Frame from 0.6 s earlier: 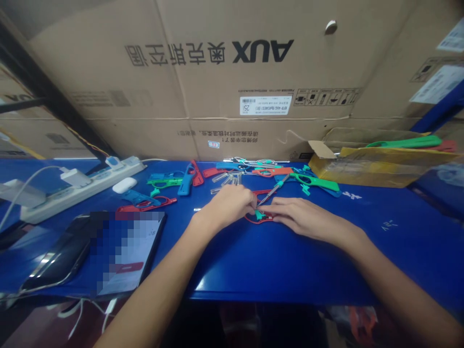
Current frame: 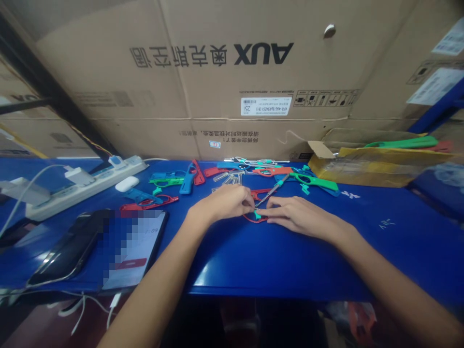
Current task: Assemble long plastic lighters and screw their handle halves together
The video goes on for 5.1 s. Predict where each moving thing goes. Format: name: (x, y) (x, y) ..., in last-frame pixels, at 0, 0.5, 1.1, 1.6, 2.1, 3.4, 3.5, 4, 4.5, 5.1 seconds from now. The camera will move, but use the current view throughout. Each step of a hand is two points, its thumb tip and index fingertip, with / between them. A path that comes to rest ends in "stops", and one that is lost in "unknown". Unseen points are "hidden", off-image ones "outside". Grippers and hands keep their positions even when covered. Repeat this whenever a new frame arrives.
clear plastic fuel tank: hidden hidden hidden hidden hidden hidden hidden (229, 174) (227, 158) (238, 165)
left hand: (250, 210)/(253, 213) (245, 189)/(245, 192) (238, 206)/(237, 207) (245, 209)/(241, 211) (244, 213)/(239, 214) (248, 194)/(246, 193) (237, 187)/(242, 185) (227, 180)/(229, 176) (228, 165)/(230, 149) (246, 166)/(244, 164)
right hand: (268, 221)/(252, 215) (262, 220)/(255, 217) (273, 202)/(262, 197) (310, 173)/(304, 174) (304, 187)/(305, 186) (303, 188)/(298, 185) (303, 187)/(299, 184) (339, 181)/(341, 187) (341, 192)/(343, 192) (346, 193)/(347, 198)

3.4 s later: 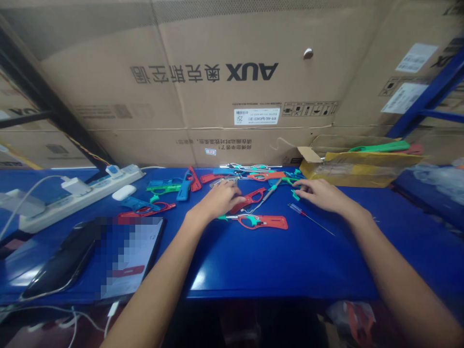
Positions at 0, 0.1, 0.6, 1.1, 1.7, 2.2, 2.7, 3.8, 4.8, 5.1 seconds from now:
clear plastic fuel tank: hidden hidden (225, 179) (223, 165) (233, 171) (250, 184) (254, 190) (267, 188) stops
small white plastic lever: hidden hidden hidden hidden hidden hidden (326, 189) (273, 187) (274, 192) (275, 191)
left hand: (243, 198)/(242, 197) (233, 192)/(238, 190) (223, 185)/(225, 182) (224, 171)/(225, 156) (241, 171)/(238, 170) (258, 187)/(256, 186) (253, 192)/(255, 192) (269, 192)/(273, 185) stops
right hand: (295, 191)/(291, 188) (295, 190)/(291, 188) (328, 183)/(330, 189) (331, 194)/(332, 194) (336, 194)/(336, 199) (335, 194)/(336, 199) (322, 188)/(329, 195) (276, 186)/(275, 186) (275, 189)/(274, 192) (275, 187)/(275, 193)

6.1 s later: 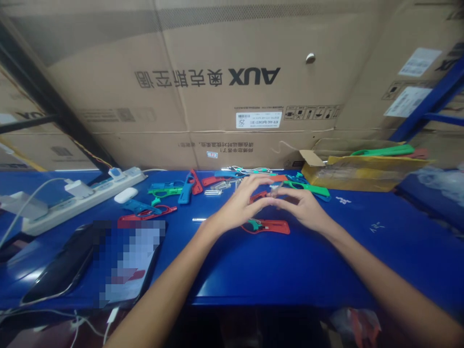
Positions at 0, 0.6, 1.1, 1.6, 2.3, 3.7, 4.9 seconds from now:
clear plastic fuel tank: (273, 194) (267, 223) (266, 222) (265, 223) (264, 224) (278, 206) (268, 221)
left hand: (275, 202)/(277, 190) (254, 220)/(253, 224) (251, 221)/(252, 225) (246, 227)/(247, 223) (241, 219)/(244, 221) (252, 219)/(256, 216) (258, 219)/(257, 219)
right hand: (272, 203)/(267, 201) (274, 233)/(272, 233) (273, 234)/(272, 233) (272, 233)/(270, 233) (270, 234)/(269, 233) (275, 214)/(276, 215) (269, 222)/(263, 223)

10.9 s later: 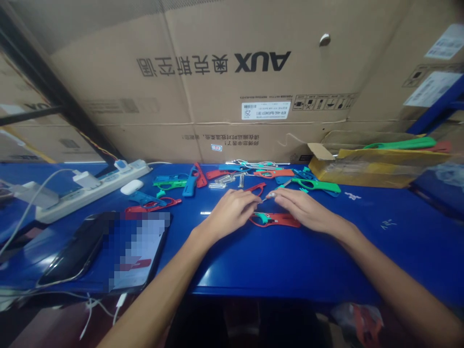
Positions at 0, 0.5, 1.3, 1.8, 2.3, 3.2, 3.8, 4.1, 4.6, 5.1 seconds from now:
clear plastic fuel tank: (273, 198) (280, 204) (279, 205) (279, 205) (279, 205) (278, 207) stops
left hand: (258, 205)/(263, 205) (262, 208)/(264, 205) (263, 207)/(264, 211) (263, 208)/(264, 211) (263, 208)/(263, 209) (263, 209)/(264, 211) stops
right hand: (274, 200)/(266, 201) (273, 211)/(273, 208) (273, 211)/(273, 209) (272, 211)/(273, 209) (272, 212)/(272, 209) (272, 213)/(273, 213) (270, 216)/(273, 215) stops

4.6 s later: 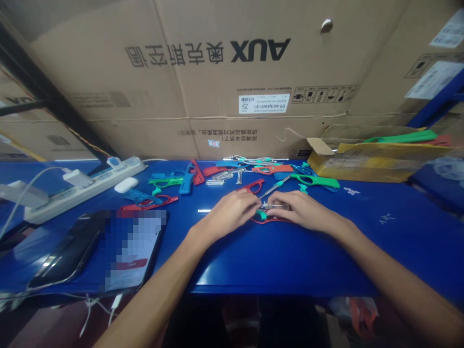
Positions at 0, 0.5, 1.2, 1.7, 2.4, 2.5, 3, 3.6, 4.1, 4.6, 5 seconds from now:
left hand: (260, 208)/(260, 209) (261, 209)/(261, 211) (262, 211)/(262, 214) (263, 208)/(265, 206) (254, 219)/(255, 213) (254, 219)/(255, 214) (258, 222)/(254, 216) (258, 218)/(260, 213) (257, 217)/(263, 212) (258, 220)/(263, 212) (262, 222)/(257, 214)
right hand: (267, 213)/(270, 211) (267, 214)/(271, 212) (267, 214)/(269, 213) (269, 212)/(267, 206) (277, 211)/(275, 210) (278, 212)/(275, 211) (278, 214)/(280, 214) (280, 210)/(276, 208) (282, 209)/(274, 210) (276, 213)/(264, 214) (273, 214)/(266, 216)

